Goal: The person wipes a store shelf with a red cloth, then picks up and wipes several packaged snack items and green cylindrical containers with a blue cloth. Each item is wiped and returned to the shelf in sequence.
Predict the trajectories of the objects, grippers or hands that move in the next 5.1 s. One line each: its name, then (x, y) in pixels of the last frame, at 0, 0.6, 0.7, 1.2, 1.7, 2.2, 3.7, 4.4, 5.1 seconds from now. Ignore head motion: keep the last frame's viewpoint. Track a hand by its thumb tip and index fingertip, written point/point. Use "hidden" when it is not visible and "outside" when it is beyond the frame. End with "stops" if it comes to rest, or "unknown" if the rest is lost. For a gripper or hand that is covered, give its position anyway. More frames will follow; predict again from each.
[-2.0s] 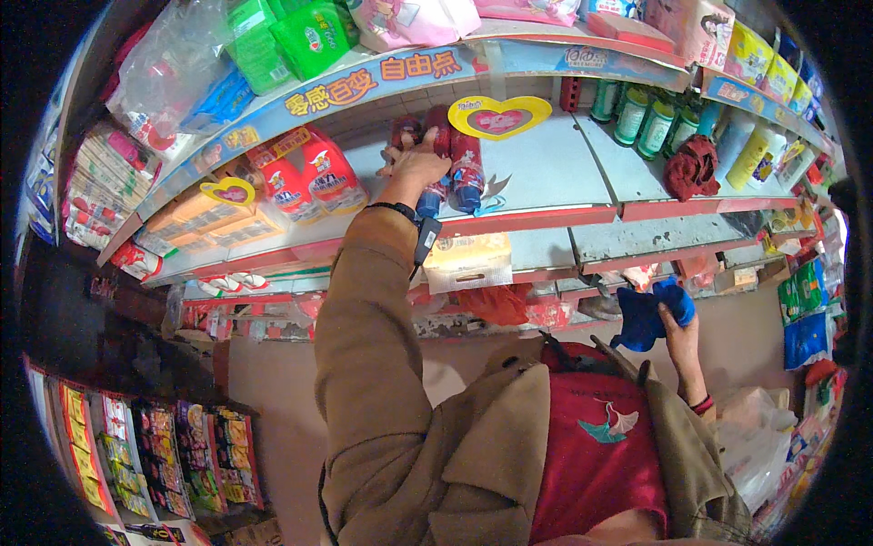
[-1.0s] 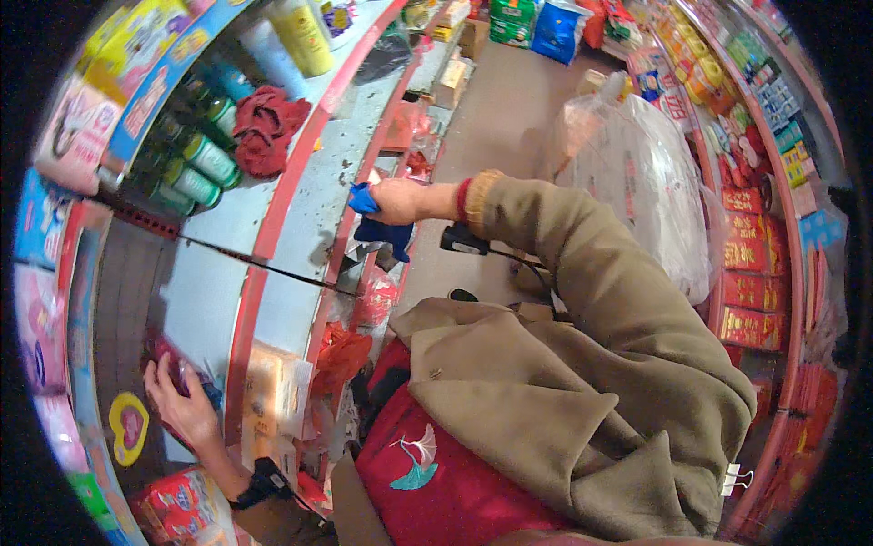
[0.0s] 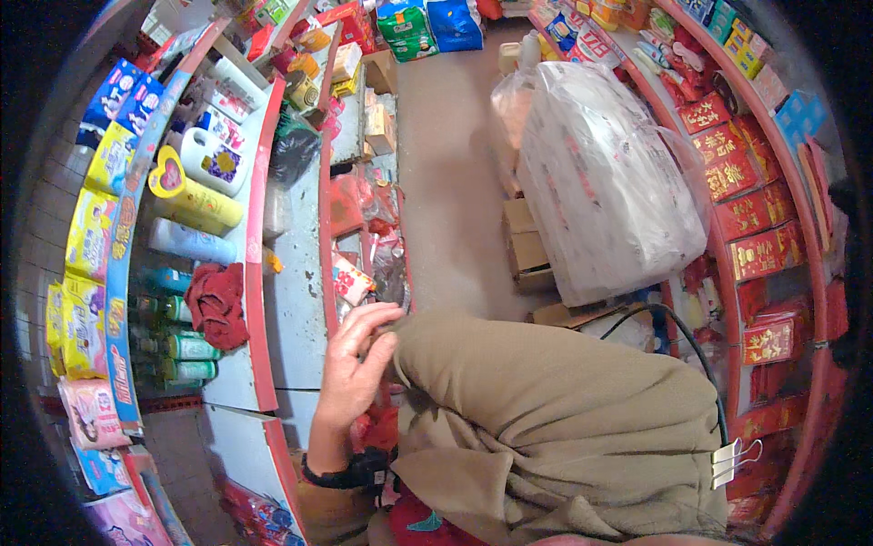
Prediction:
blue cloth: hidden hidden hidden (390, 234) (348, 236) (330, 283) hidden (363, 404) (284, 391)
left hand: (387, 335)/(398, 313) (443, 342)/(457, 299) (440, 342)/(449, 295) (431, 366)/(424, 325) (450, 308)/(454, 273) (470, 310)/(467, 270) (452, 361)/(458, 343) (413, 391)/(411, 361) (358, 449)/(340, 417)
right hand: (376, 322)/(377, 318) (385, 306)/(387, 303) (387, 302)/(389, 298) (383, 268)/(386, 265) (333, 225)/(332, 222) (329, 281)/(326, 277) (394, 377)/(392, 375) (359, 399)/(357, 392) (267, 394)/(273, 392)

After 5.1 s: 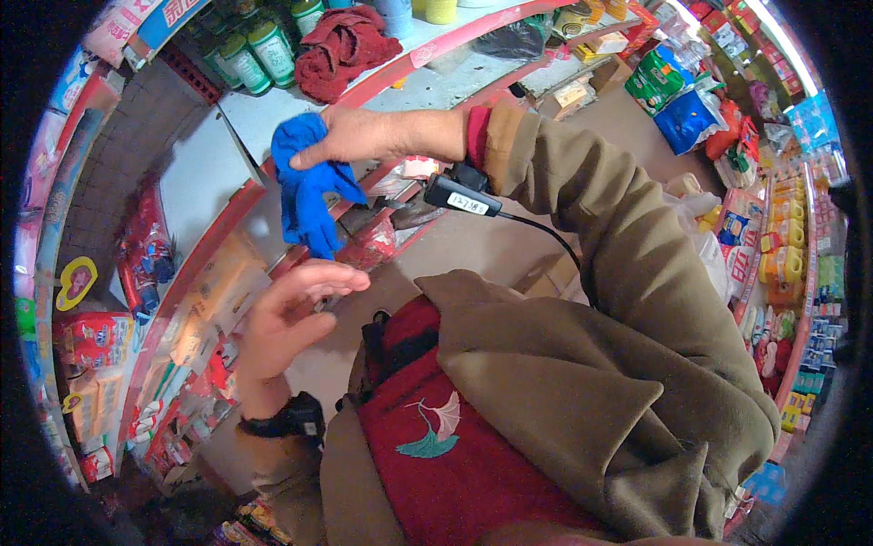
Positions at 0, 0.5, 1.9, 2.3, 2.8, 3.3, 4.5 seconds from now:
blue cloth: (308, 180) (378, 160) (387, 193) (406, 177) (486, 157) (462, 156) (458, 165)
red cloth: (342, 51) (342, 51) (342, 51) (342, 51) (367, 48) (259, 76) (210, 165)
left hand: (338, 324)/(354, 277) outside (275, 236)/(283, 221) (325, 110)/(314, 64) (360, 68)/(364, 25) (244, 96)/(219, 70) (203, 136)/(184, 122)
right hand: (293, 167)/(297, 168) (369, 153)/(358, 142) (394, 183)/(389, 168) (419, 162)/(412, 150) (508, 134)/(499, 127) (481, 132)/(473, 126) (482, 147)/(477, 141)

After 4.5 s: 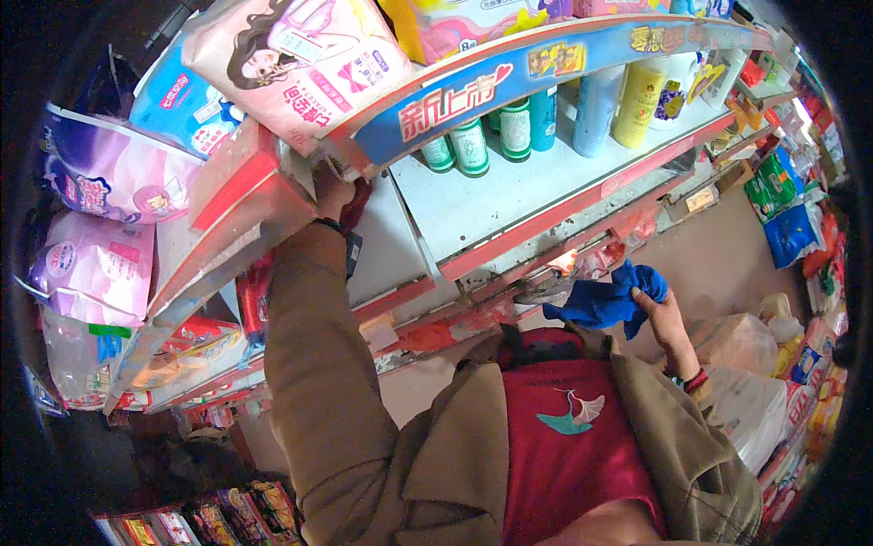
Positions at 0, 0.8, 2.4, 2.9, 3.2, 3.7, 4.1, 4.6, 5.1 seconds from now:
blue cloth: (610, 298) (604, 305) (617, 316) (611, 308) (612, 308) (608, 304) (609, 303) (612, 297) (602, 301)
red cloth: (355, 202) (370, 200) (389, 209) (400, 227) (440, 231) (494, 215) (535, 199) (539, 184) (544, 185)
left hand: (353, 172)/(334, 151) (360, 185)/(373, 159) (398, 181)/(401, 159) (416, 206)/(427, 179) (455, 230)/(474, 202) (511, 213)/(531, 189) (549, 198)/(567, 176) (554, 192)/(568, 175) (538, 219)/(546, 179)
right hand: (635, 288)/(631, 278) (626, 293)/(621, 283) (637, 307)/(633, 298) (632, 299)/(628, 290) (632, 301)/(627, 294) (623, 295)/(619, 287) (626, 291)/(623, 290) (624, 288)/(619, 280) (612, 291)/(606, 282)

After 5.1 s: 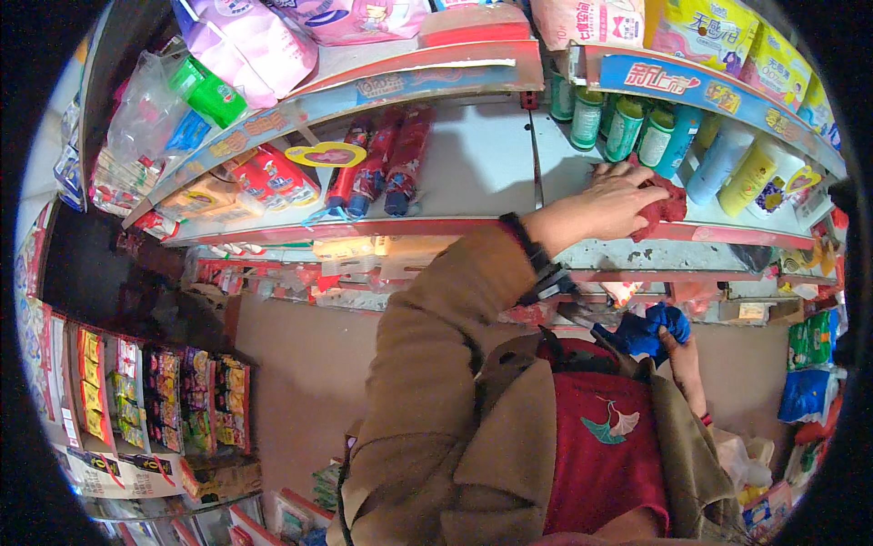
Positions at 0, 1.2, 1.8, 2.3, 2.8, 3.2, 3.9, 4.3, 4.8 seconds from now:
blue cloth: (649, 332) (605, 335) (637, 332) (635, 336) (625, 343) (626, 345) (640, 314) (675, 309) (683, 295)
red cloth: (655, 202) (631, 197) stops
long red and blue snack pack: (344, 173) (350, 159) (343, 169) (336, 177) (329, 186) (329, 186) hidden hidden hidden
long red and blue snack pack: (406, 160) (406, 160) (406, 160) (406, 160) (406, 160) (406, 160) (399, 151) (396, 143) (391, 141)
left hand: (642, 224)/(660, 196) (352, 185)/(343, 155) (346, 186)/(336, 159) (365, 172)/(354, 152) (381, 172)/(365, 145) (376, 173)/(363, 151) (406, 159)/(398, 131) (386, 160)/(386, 131) (388, 165)/(385, 135)
right hand: (662, 327)/(660, 318) (620, 337)/(620, 326) (650, 334)/(650, 325) (646, 338)/(644, 330) (635, 346)/(634, 336) (639, 346)/(637, 341) (650, 314)/(655, 314) (676, 305)/(681, 307) (685, 281)/(685, 283)

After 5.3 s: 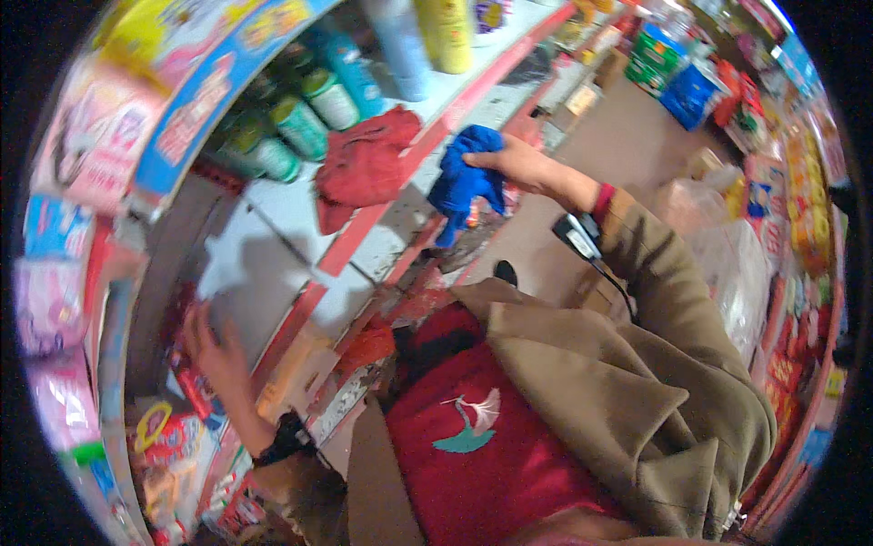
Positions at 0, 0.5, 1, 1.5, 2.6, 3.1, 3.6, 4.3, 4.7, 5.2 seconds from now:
blue cloth: (467, 175) (471, 231) (499, 185) (496, 172) (480, 103) (410, 94) (446, 89) (441, 95) (411, 106) (403, 88)
green glass bottle with white label: (267, 153) (267, 153) (270, 160) (271, 173) (411, 199) (444, 185) (417, 177) (414, 181) (426, 187) (430, 176)
left hand: (225, 324)/(205, 302) (268, 209)/(250, 193) (276, 166)/(239, 155) (282, 177)/(257, 168) (415, 223)/(410, 189) (396, 185)/(463, 180) (385, 196)/(431, 173) (378, 198)/(435, 167) (384, 196)/(448, 175) (400, 186)/(445, 162)
right hand: (463, 159)/(454, 153) (477, 221)/(466, 210) (501, 175)/(489, 169) (497, 162)/(486, 156) (502, 78)/(454, 78) (455, 45)/(430, 56) (450, 53)/(410, 75) (432, 98)/(420, 86) (426, 78)/(407, 88) (419, 35)/(398, 64)

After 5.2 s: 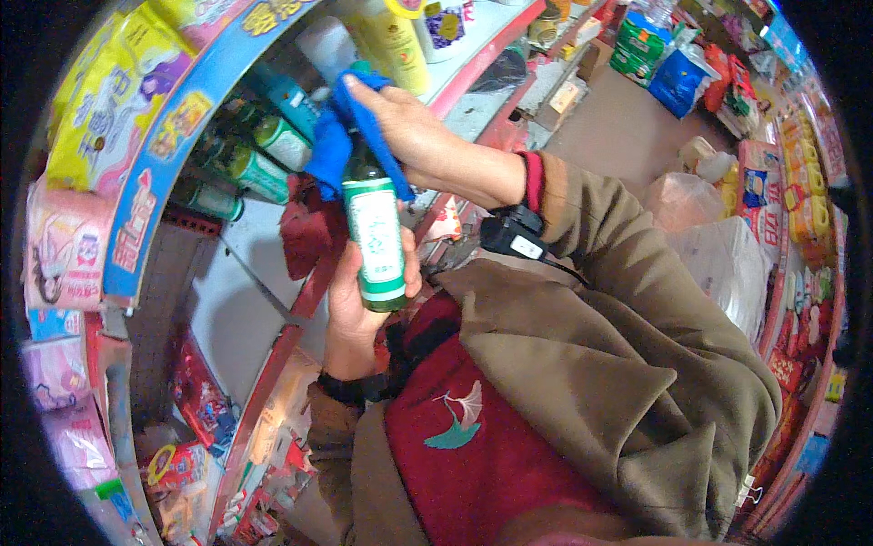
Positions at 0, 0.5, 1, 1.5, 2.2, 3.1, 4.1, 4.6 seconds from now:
blue cloth: (341, 136) (350, 111) (391, 98) (341, 123) (304, 197) (331, 227) (318, 241) (349, 178)
green glass bottle with white label: (375, 229) (403, 170) (462, 152) (415, 172) (393, 224) hidden (406, 249) (417, 214)
left hand: (346, 243)/(398, 204) (392, 240)/(413, 212) (441, 281)/(463, 265) (566, 316)/(601, 295) (589, 315)/(600, 287) (536, 306)/(550, 282) (601, 305)/(609, 280) (391, 323)/(411, 297)
right hand: (350, 77)/(335, 110) (331, 49)/(353, 76) (349, 69)/(387, 72) (311, 105)/(347, 103) (282, 206)/(311, 189) (301, 296)/(307, 266) (292, 254)/(308, 235) (324, 130)/(336, 140)

